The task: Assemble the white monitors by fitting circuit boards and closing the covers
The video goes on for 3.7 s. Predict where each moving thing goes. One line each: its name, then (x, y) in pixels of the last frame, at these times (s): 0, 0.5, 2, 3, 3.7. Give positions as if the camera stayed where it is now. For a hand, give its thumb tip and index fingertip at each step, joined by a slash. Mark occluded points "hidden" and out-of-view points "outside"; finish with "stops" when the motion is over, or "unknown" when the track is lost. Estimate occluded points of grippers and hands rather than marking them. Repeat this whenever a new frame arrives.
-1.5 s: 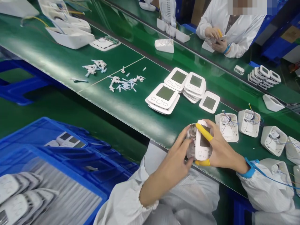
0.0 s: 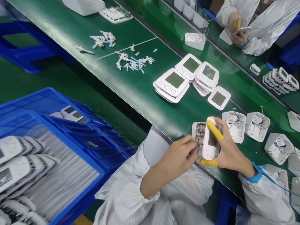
white monitor front cover with screen: (210, 139) (210, 139) (209, 138) (207, 138) (203, 141)
left hand: (196, 150)/(199, 154) (199, 146)/(206, 144) (191, 149)/(199, 149) (194, 143)/(198, 148) (191, 145)/(194, 138)
right hand: (199, 158)/(207, 121) (200, 160)/(207, 121) (201, 155)/(201, 126) (199, 156)/(200, 126) (193, 163)/(195, 130)

